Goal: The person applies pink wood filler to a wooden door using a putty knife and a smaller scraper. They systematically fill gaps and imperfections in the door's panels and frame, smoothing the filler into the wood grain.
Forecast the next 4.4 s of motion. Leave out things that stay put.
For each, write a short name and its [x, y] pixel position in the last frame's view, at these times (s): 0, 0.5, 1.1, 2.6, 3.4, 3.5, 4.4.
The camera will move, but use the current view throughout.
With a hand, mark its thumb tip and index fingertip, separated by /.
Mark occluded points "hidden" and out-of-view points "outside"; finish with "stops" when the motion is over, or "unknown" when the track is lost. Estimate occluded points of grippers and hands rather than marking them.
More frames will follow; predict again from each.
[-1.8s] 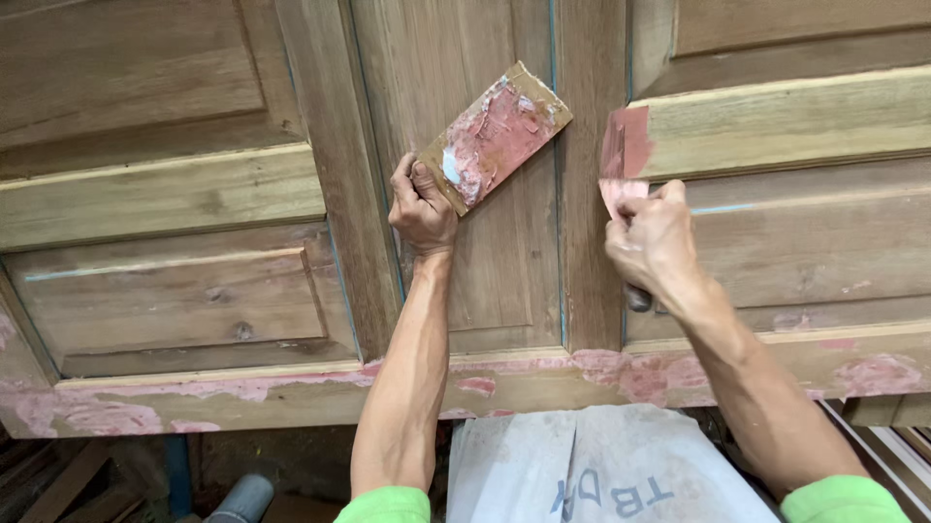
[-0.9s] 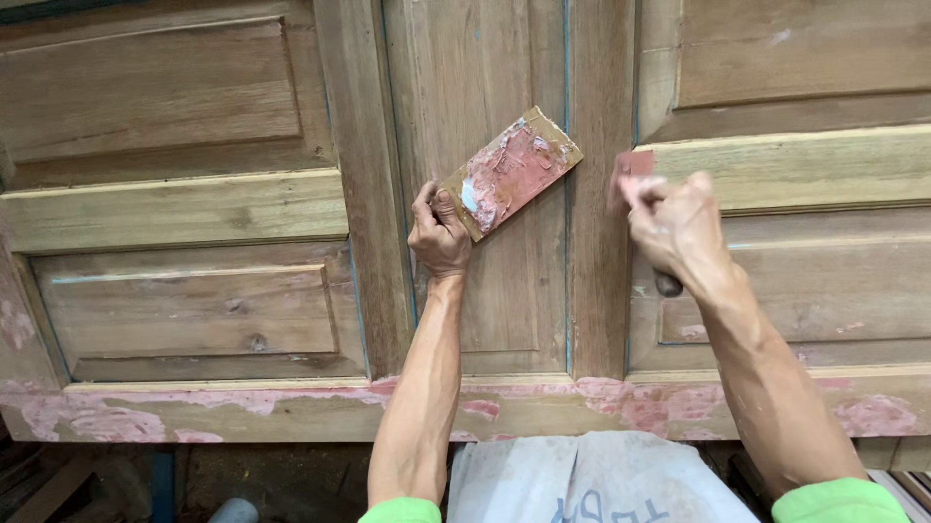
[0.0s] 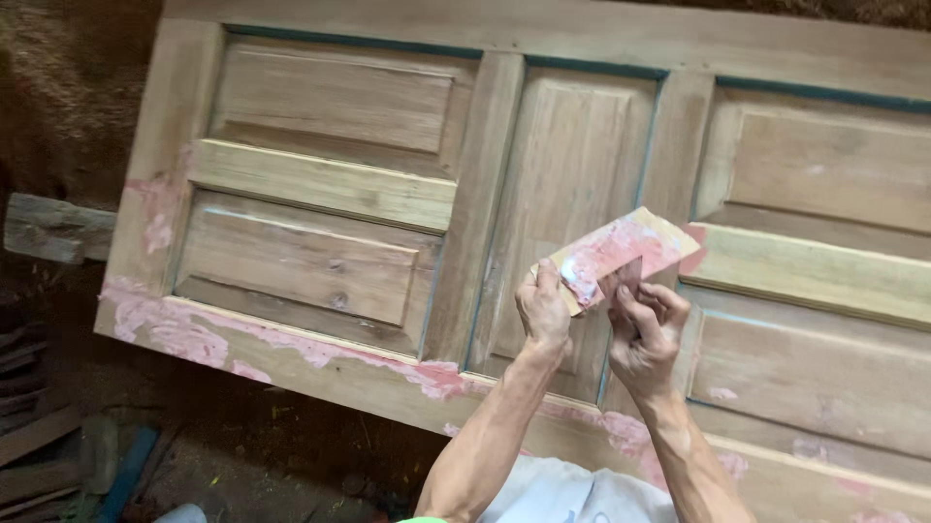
small wooden board with pink filler: [617, 259] [621, 216] [658, 233] [567, 190] stops
putty knife with dark handle: [634, 302] [674, 334] [698, 320] [730, 245] [693, 268] stops
left hand: [543, 260]/[566, 262] [531, 223]/[551, 232] [595, 233]/[600, 248] [518, 209]/[496, 200] [517, 209]/[495, 201] [519, 206]/[497, 198] [525, 207]/[502, 198]
right hand: [620, 308]/[621, 293] [668, 344]/[674, 326] [695, 328]/[702, 310] [719, 232]/[711, 225] [674, 259]/[662, 225] [681, 255]/[667, 223] [681, 256]/[684, 217]

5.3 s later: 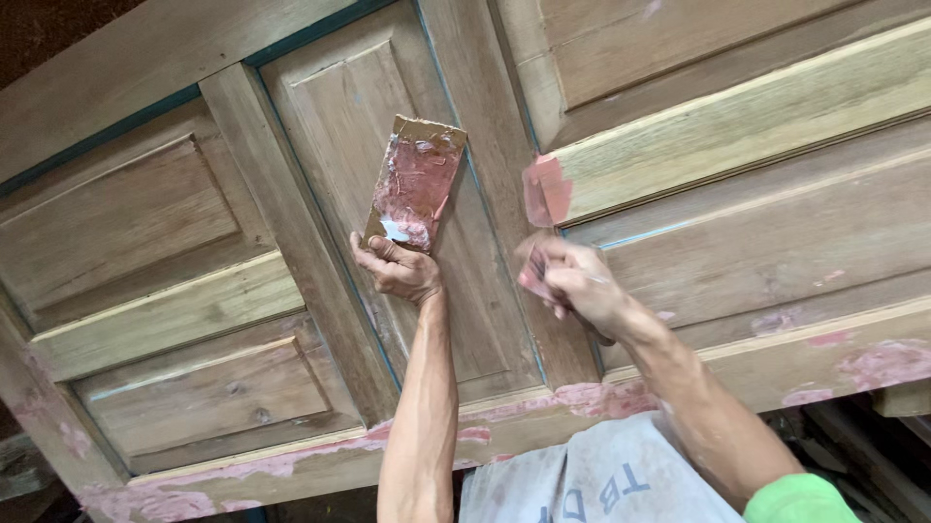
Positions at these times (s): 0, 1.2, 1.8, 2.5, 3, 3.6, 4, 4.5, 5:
small wooden board with pink filler: [415, 186] [457, 216] [444, 216] [426, 207] [432, 207] [432, 205] stops
putty knife with dark handle: [561, 295] [553, 260] [538, 259] [578, 207] [583, 217] [599, 231] [575, 231] [603, 265] [669, 228]
left hand: [372, 238]/[352, 233] [393, 235]/[393, 221] [390, 242]/[384, 233] [371, 253]/[366, 239] [374, 250]/[367, 238] [378, 248]/[371, 238] [378, 244]/[371, 233] [375, 245]/[369, 237] [385, 249]/[377, 239]
right hand: [547, 280]/[518, 260] [552, 267]/[527, 244] [530, 264]/[509, 250] [565, 196]/[557, 186] [566, 203]/[568, 204] [597, 236]/[576, 217] [556, 204]/[547, 189] [585, 235]/[578, 228] [643, 196]/[639, 196]

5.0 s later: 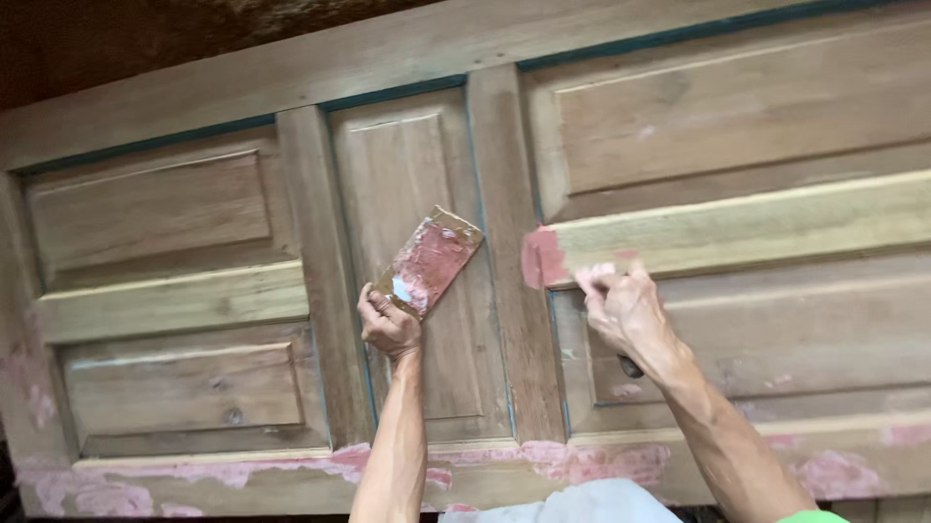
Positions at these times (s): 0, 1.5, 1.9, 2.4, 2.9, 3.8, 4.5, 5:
putty knife with dark handle: [612, 314] [663, 172] [655, 192] [604, 159] [601, 149] [503, 267] [482, 295] [479, 294]
right hand: [594, 284]/[591, 285] [642, 159]/[631, 157] [634, 162]/[631, 164] [593, 187]/[567, 165] [591, 169]/[563, 164] [498, 270]/[476, 259] [481, 319]/[452, 302] [473, 311]/[453, 298]

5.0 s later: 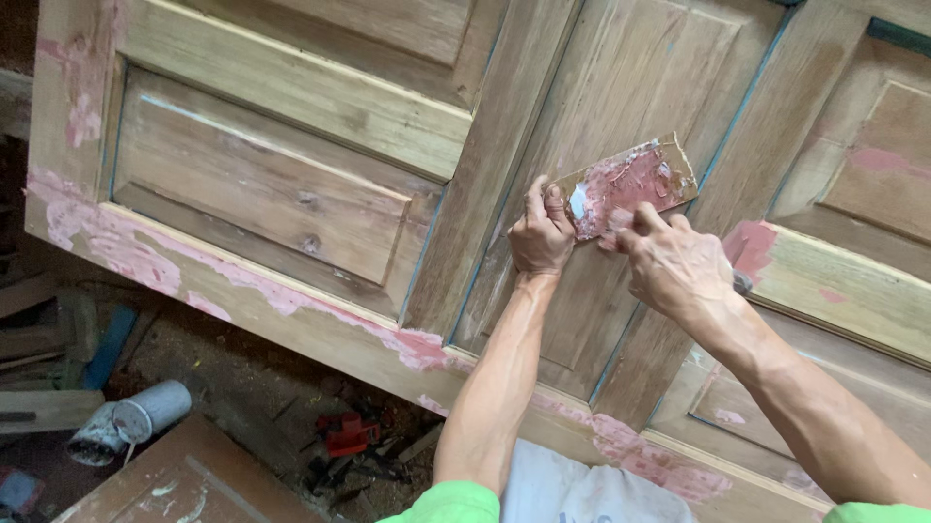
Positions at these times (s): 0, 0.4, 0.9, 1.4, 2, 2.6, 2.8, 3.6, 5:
putty knife with dark handle: [663, 253] [849, 127] [862, 72] [827, 78] outside [921, 40] [875, 92] [850, 54] [895, 79]
right hand: [645, 268]/[624, 243] [839, 116]/[854, 82] [862, 49]/[839, 56] [846, 38]/[823, 46] [904, 35]/[864, 11] [901, 53]/[893, 17] [868, 57]/[862, 69] [859, 7]/[836, 34] [895, 50]/[874, 45]

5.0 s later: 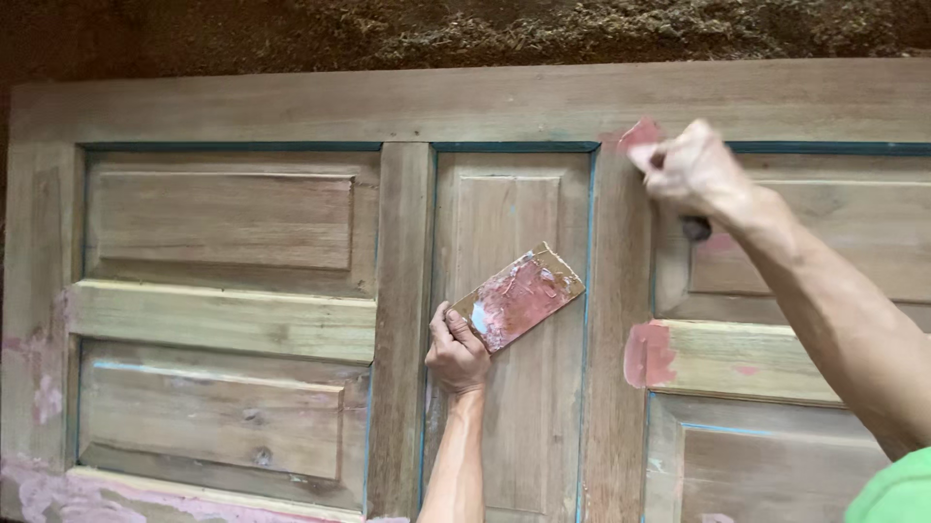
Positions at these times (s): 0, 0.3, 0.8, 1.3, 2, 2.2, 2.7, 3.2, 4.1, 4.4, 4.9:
small wooden board with pink filler: [516, 299] [518, 296] [526, 290] [527, 311] [418, 496] outside [366, 504] [292, 341] stops
putty knife with dark handle: [669, 186] [644, 177] [632, 208] [562, 437] outside outside outside [422, 367] [421, 400] [428, 388] [428, 398]
left hand: [451, 310]/[444, 301] [452, 309]/[446, 299] [463, 301]/[457, 293] [459, 309]/[463, 301] [322, 482]/[364, 481] outside [291, 492]/[323, 490] [219, 346]/[247, 347] [229, 349]/[242, 350] stops
right hand: [657, 169]/[645, 166] [637, 157]/[635, 164] [609, 197]/[606, 188] [547, 424]/[551, 397] outside outside outside [414, 369]/[395, 352] [408, 402]/[410, 385] [426, 399]/[410, 373] [416, 400]/[416, 381]

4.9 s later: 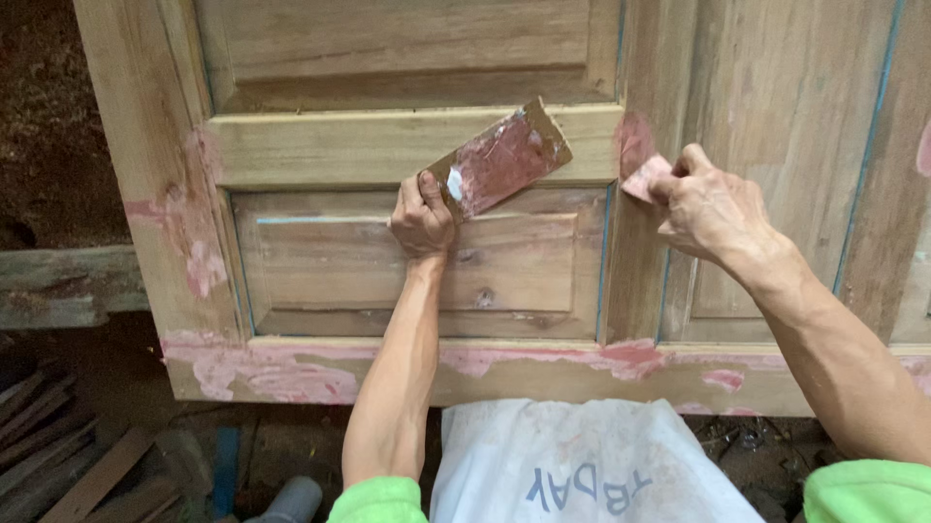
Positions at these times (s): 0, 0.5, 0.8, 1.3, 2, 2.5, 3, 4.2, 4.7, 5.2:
small wooden board with pink filler: [495, 158] [495, 164] [501, 165] [494, 168] [466, 138] [468, 138] [472, 143] [474, 143] [474, 146] [492, 166]
putty knife with dark handle: [678, 203] [693, 176] [658, 181] [672, 204] [645, 228] [586, 198] [663, 180] [683, 230] [669, 231] [634, 246]
left hand: [427, 175]/[426, 181] [428, 174]/[426, 179] [428, 179]/[427, 184] [426, 179]/[426, 184] [402, 177]/[402, 179] [405, 177]/[404, 182] [408, 177]/[407, 182] [410, 179]/[409, 183] [410, 181]/[409, 184] [418, 182]/[432, 192]
right hand: [664, 208]/[650, 190] [671, 173]/[665, 152] [644, 166]/[638, 159] [663, 207]/[652, 191] [627, 188]/[621, 199] [566, 171]/[568, 163] [633, 188]/[631, 172] [657, 221]/[657, 206] [646, 218]/[647, 204] [626, 242]/[626, 217]

